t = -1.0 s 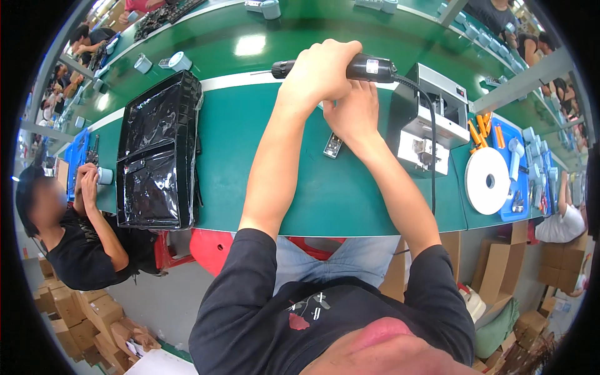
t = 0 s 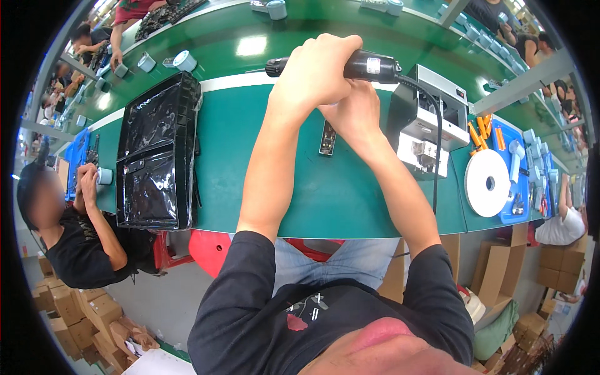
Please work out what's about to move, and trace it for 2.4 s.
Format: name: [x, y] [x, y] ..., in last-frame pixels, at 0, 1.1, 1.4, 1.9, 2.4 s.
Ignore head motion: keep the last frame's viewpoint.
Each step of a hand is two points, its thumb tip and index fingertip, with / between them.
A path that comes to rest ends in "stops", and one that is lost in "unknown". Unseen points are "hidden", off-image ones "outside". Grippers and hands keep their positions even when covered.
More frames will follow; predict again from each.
black electric screwdriver: [352, 66] [340, 80] stops
left hand: [330, 77]/[346, 57] [322, 93]/[335, 74] [320, 93]/[335, 74] [324, 95]/[342, 70] [327, 94]/[342, 70]
right hand: [325, 96]/[329, 84] [311, 95]/[323, 80] [307, 97]/[321, 81] [314, 91]/[319, 75] [306, 96]/[316, 77]

